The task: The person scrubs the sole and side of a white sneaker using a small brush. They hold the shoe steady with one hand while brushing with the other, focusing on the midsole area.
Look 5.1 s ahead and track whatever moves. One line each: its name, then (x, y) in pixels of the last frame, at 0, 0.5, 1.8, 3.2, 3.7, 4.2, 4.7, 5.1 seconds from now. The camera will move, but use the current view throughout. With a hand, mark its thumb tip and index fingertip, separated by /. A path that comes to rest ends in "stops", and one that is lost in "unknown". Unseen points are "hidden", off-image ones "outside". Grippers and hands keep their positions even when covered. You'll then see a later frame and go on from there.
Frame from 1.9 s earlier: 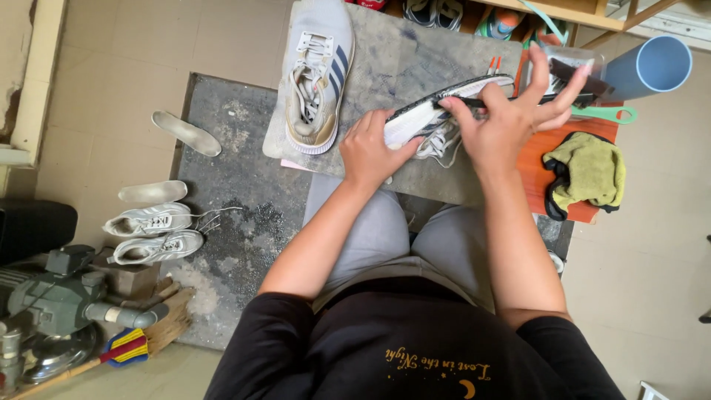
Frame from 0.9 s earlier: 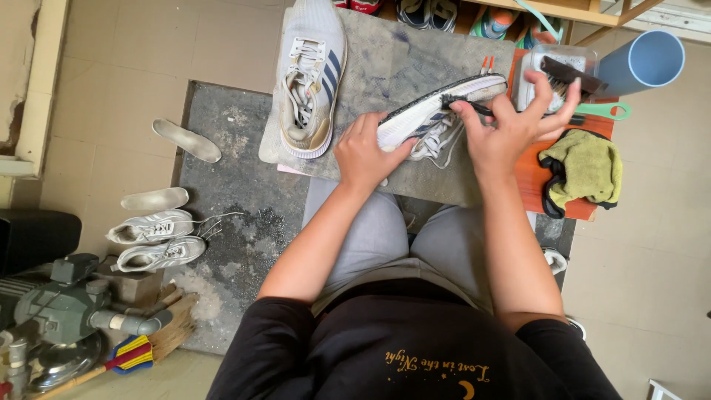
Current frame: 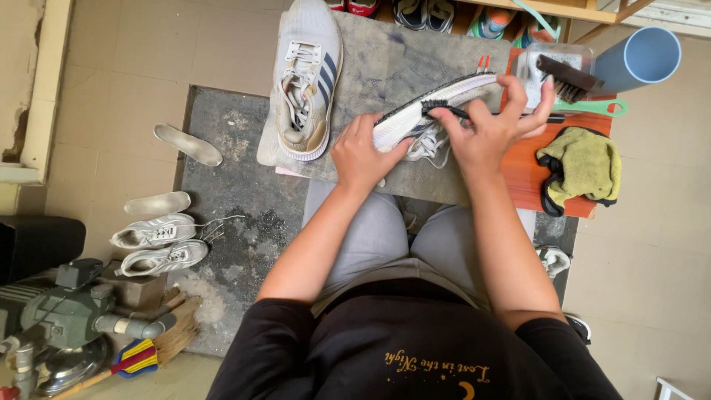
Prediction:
white sneaker with navy stripes: (429, 118) (431, 117) (446, 111) (446, 106) (444, 109) (436, 111) (430, 112) (429, 108)
small black brush: (464, 113) (507, 91) (503, 110) (471, 126) (462, 138) (475, 136) (455, 114) (445, 121)
left hand: (408, 141)/(380, 119) (409, 137)/(380, 118) (426, 142)/(401, 98) (421, 132)/(397, 109) (419, 136)/(394, 111) (409, 148)/(384, 112) (410, 143)/(381, 114) (410, 141)/(381, 114)
right hand: (434, 102)/(473, 125) (475, 70)/(510, 101) (502, 122)/(513, 110) (470, 131)/(479, 129) (452, 142)/(461, 137) (467, 131)/(481, 140) (439, 101)/(462, 123) (416, 114)/(445, 126)

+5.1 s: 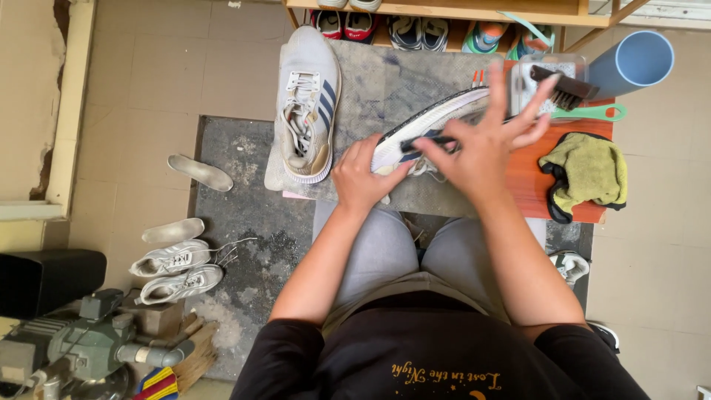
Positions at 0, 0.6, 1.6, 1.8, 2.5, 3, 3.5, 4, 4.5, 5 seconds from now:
white sneaker with navy stripes: (427, 128) (422, 131) (418, 126) (413, 133) (414, 134) (414, 131) (420, 132) (420, 128) (424, 131) (424, 133)
small black brush: (442, 140) (439, 130) (400, 148) (432, 127) (437, 131) (402, 154) (435, 140) (446, 133) (436, 146) (502, 105)
left hand: (410, 160)/(380, 136) (408, 155)/(380, 137) (403, 153)/(355, 123) (411, 157)/(352, 122) (409, 158)/(371, 144) (394, 156)/(374, 147) (408, 158)/(370, 145) stops
right hand: (413, 136)/(443, 144) (404, 128)/(445, 133) (370, 152)/(404, 155) (396, 126)/(437, 134) (408, 131)/(443, 142) (380, 160)/(408, 159) (401, 142)/(438, 149) (414, 128)/(447, 139) (411, 148)/(444, 151) (477, 100)/(510, 113)

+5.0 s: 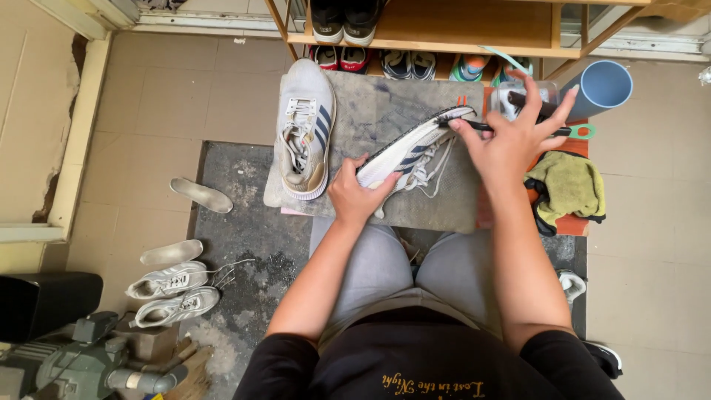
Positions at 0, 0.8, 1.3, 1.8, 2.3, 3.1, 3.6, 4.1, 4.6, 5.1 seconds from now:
small black brush: (480, 126) (455, 133) (462, 125) (485, 111) (492, 111) (459, 122) (445, 129) (530, 119) (533, 128) (524, 118)
right hand: (457, 121)/(488, 133) (426, 128)/(454, 141) (430, 123)/(458, 135) (450, 108)/(475, 111) (457, 109)/(484, 121) (422, 121)/(452, 122) (422, 132)/(446, 135) (530, 133)/(535, 140) (541, 154)/(542, 135) (531, 137)/(526, 125)

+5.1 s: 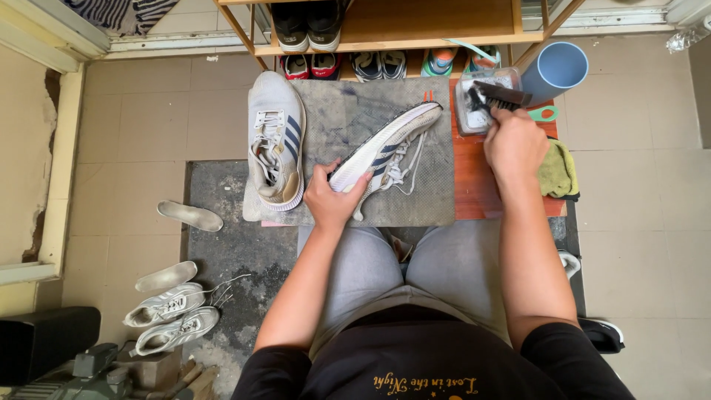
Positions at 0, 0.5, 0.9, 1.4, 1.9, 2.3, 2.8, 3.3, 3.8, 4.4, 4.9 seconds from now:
small black brush: (488, 108) (485, 117) (492, 116) (488, 110) (425, 139) (406, 144) (382, 167) (421, 132) (411, 151) (414, 143) (440, 126)
left hand: (366, 176)/(335, 169) (367, 176)/(335, 169) (366, 176)/(335, 168) (366, 176)/(335, 167) (365, 177)/(335, 167) (367, 178)/(335, 167) (367, 179)/(335, 168) (366, 177)/(334, 167) (366, 178)/(335, 167) (363, 176)/(335, 168) (347, 166)/(336, 165)
right hand: (496, 126)/(491, 115) (494, 130)/(486, 119) (503, 131)/(501, 119) (500, 131)/(499, 118) (442, 140)/(444, 138) (415, 141)/(429, 142) (384, 166)/(400, 166) (431, 138)/(444, 142) (417, 155)/(430, 157) (418, 150)/(434, 153) (450, 136)/(459, 146)

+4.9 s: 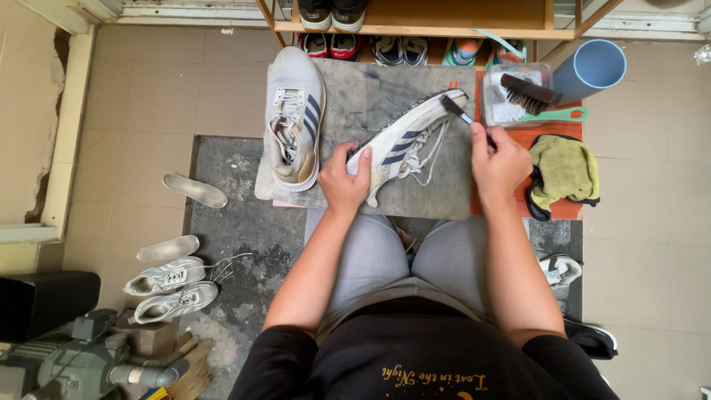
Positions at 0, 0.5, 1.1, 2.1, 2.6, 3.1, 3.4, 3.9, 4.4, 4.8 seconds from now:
small black brush: (465, 118) (418, 157) (443, 136) (425, 158) (419, 158) (409, 172) (417, 162) (427, 147) (425, 148) (415, 150)
right hand: (475, 128)/(483, 140) (421, 158)/(440, 160) (443, 135)/(471, 140) (409, 159)/(444, 155) (406, 159)/(436, 151) (396, 175)/(426, 166) (403, 163)/(430, 156) (415, 146)/(445, 140) (413, 145)/(444, 142) (402, 152)/(430, 150)

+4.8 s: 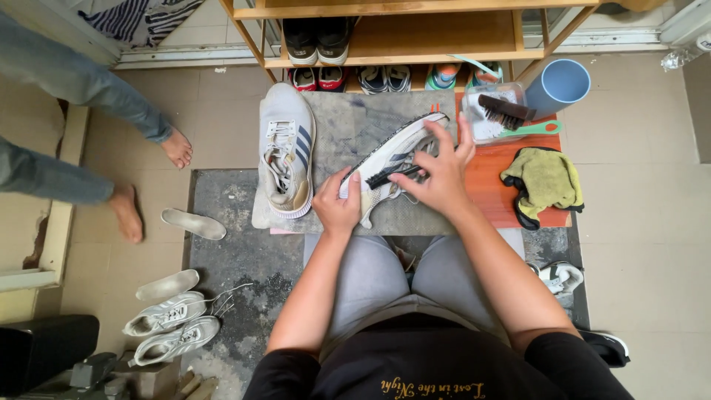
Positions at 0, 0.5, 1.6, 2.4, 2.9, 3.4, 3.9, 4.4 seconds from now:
small black brush: (402, 171) (448, 138) (466, 136) (414, 161) (431, 137) (445, 129) (402, 158) (442, 130)
left hand: (356, 173)/(351, 169) (355, 174)/(351, 169) (354, 174)/(352, 170) (352, 174)/(351, 170) (351, 173)/(350, 171) (364, 155)/(357, 170) stops
right hand: (390, 175)/(416, 170) (441, 138)/(465, 151) (457, 133)/(479, 153) (404, 157)/(433, 166) (418, 135)/(446, 136) (431, 128)/(459, 127) (389, 161)/(414, 152) (429, 126)/(453, 131)

